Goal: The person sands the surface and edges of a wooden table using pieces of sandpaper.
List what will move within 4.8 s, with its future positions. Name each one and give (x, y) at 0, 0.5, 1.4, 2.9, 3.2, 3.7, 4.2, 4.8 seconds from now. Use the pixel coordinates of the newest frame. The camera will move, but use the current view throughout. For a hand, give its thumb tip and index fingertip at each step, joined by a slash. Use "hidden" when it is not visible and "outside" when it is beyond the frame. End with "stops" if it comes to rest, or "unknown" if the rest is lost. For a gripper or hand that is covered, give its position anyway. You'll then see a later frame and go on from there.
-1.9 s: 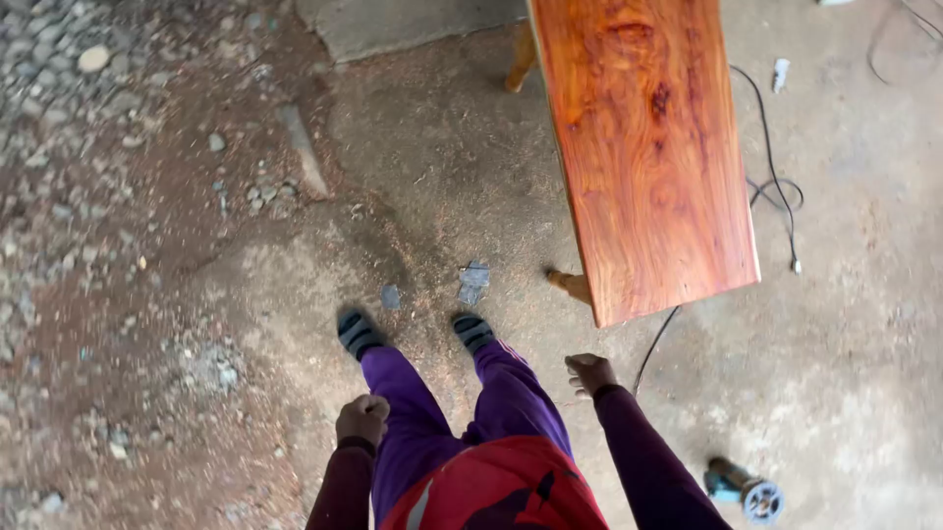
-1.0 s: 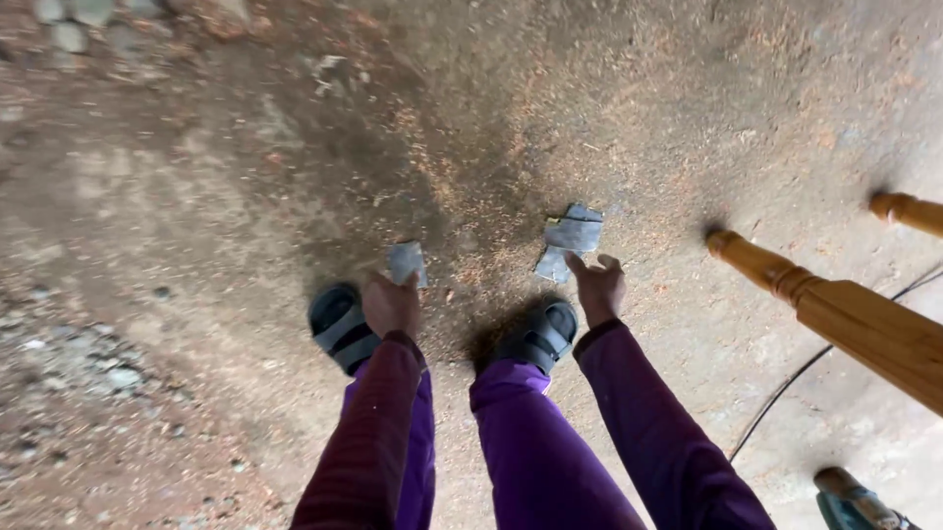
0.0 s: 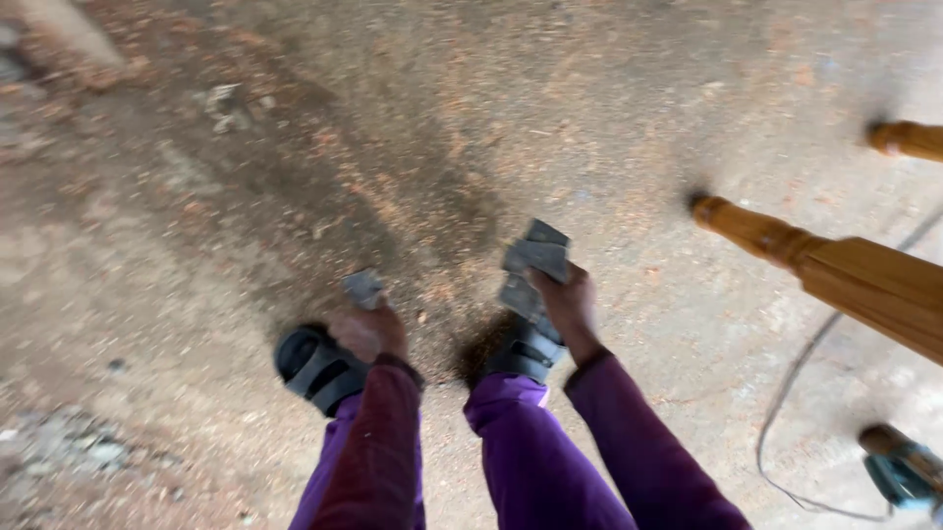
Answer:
small folded gray sandpaper piece: (364, 289) (375, 292) (517, 338) outside outside outside (748, 47) outside
bunch of dark gray sandpaper pieces: (533, 266) (529, 445) outside outside outside outside outside (864, 313)
left hand: (382, 295)/(351, 315) (391, 300)/(355, 300) (508, 332)/(509, 304) outside outside outside outside outside
right hand: (530, 273)/(536, 263) (568, 453)/(576, 429) (632, 490)/(616, 476) outside outside outside outside (878, 326)/(862, 300)

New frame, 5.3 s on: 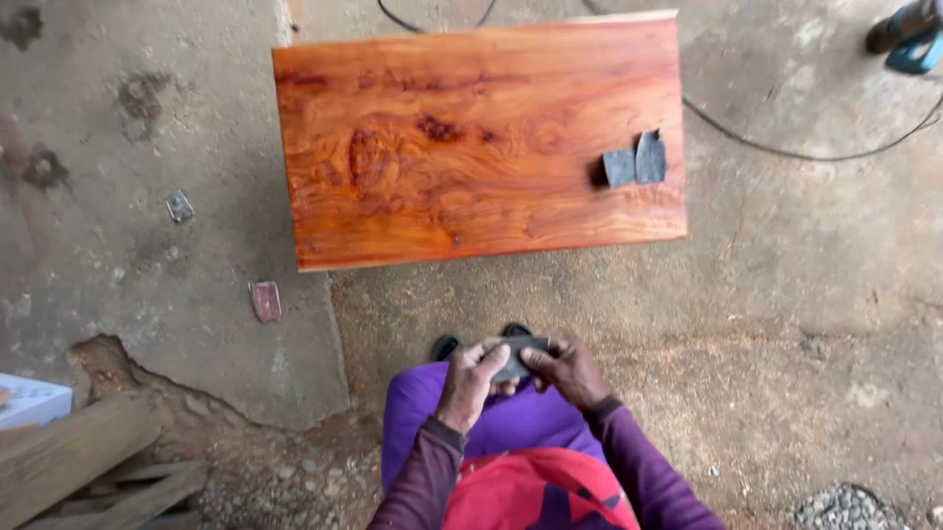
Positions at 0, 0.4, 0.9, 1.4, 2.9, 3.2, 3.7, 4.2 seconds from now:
small folded gray sandpaper piece: (517, 356) (499, 299) (419, 278) (481, 245) (454, 240) (438, 238) (450, 234) (470, 244)
left hand: (504, 347)/(516, 350) (491, 304)/(495, 295) (415, 287)/(410, 278) (494, 269)/(483, 252) (455, 253)/(452, 252) (449, 247)/(446, 248) (446, 244)/(446, 244) (463, 235)/(461, 229)
right hand: (525, 354)/(521, 356) (513, 287)/(513, 298) (561, 242)/(561, 243) (600, 212)/(605, 209) (582, 214)/(595, 209) stops

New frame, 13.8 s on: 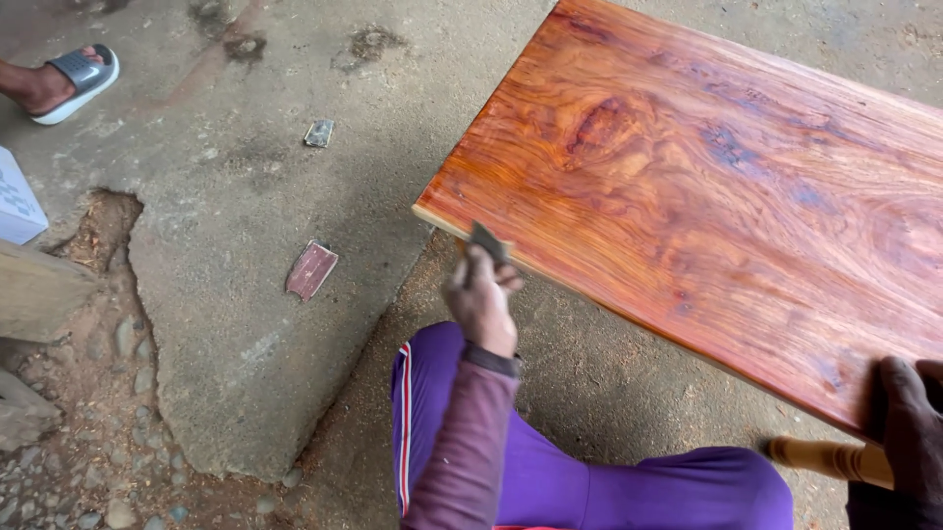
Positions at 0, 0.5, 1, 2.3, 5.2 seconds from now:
small folded gray sandpaper piece: (488, 244) (493, 250) (483, 255) (491, 234) (441, 241)
left hand: (482, 249)/(499, 247) (485, 260)/(503, 263) (431, 233)/(456, 233) (452, 221)/(454, 219) (451, 148)/(424, 168)

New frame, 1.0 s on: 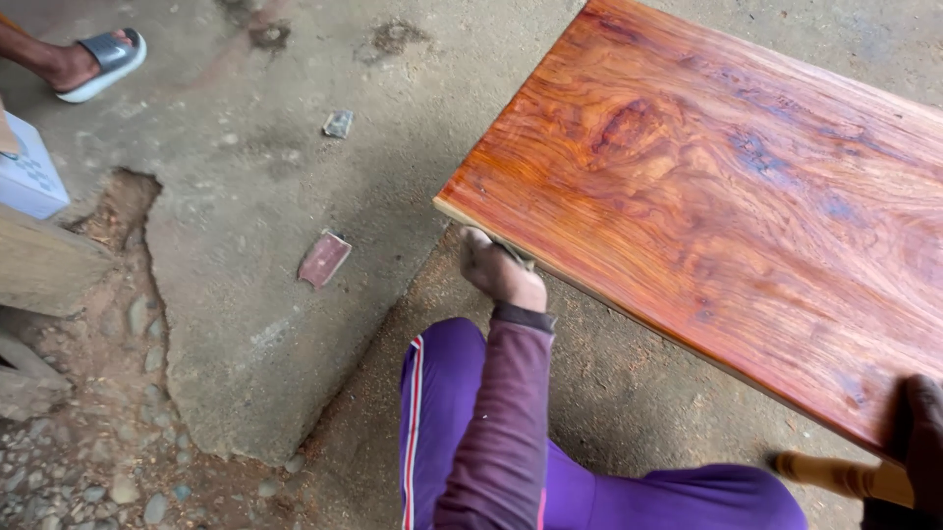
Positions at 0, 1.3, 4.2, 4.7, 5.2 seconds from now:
small folded gray sandpaper piece: (511, 252) (522, 231) (472, 235) (472, 235) (451, 236)
left hand: (460, 226)/(485, 227) (482, 216)/(484, 213) (487, 142)/(457, 160) (489, 140)/(459, 142) (438, 152)/(436, 150)

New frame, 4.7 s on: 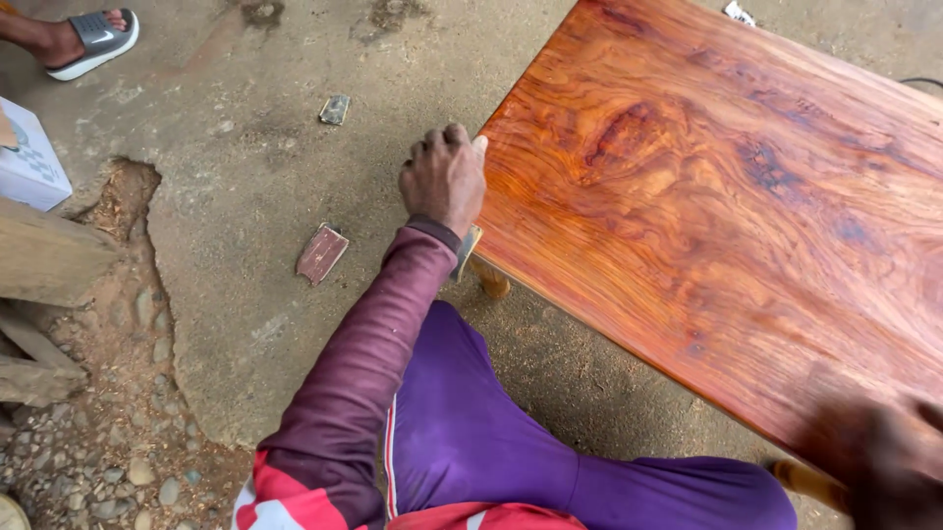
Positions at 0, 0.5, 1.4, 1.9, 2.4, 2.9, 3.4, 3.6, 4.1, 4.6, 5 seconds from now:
small folded gray sandpaper piece: (466, 250) (440, 246) (433, 225) (431, 222) (470, 238) (421, 205) (430, 181) (477, 229) (466, 197) (482, 235) (429, 191)
left hand: (481, 139)/(451, 139) (425, 156)/(424, 153) (416, 215)/(417, 202) (425, 222)/(430, 208) (458, 215)/(446, 215) (426, 204)/(418, 201) (451, 187)/(430, 198) (467, 206)/(450, 210) (478, 204)/(468, 205) (481, 229)/(464, 216) (460, 203)/(435, 210)
right hand: (728, 445)/(736, 411) (464, 293)/(467, 232) (665, 330)/(697, 317) (659, 331)/(692, 316) (659, 331)/(691, 317) (661, 331)/(692, 319) stops

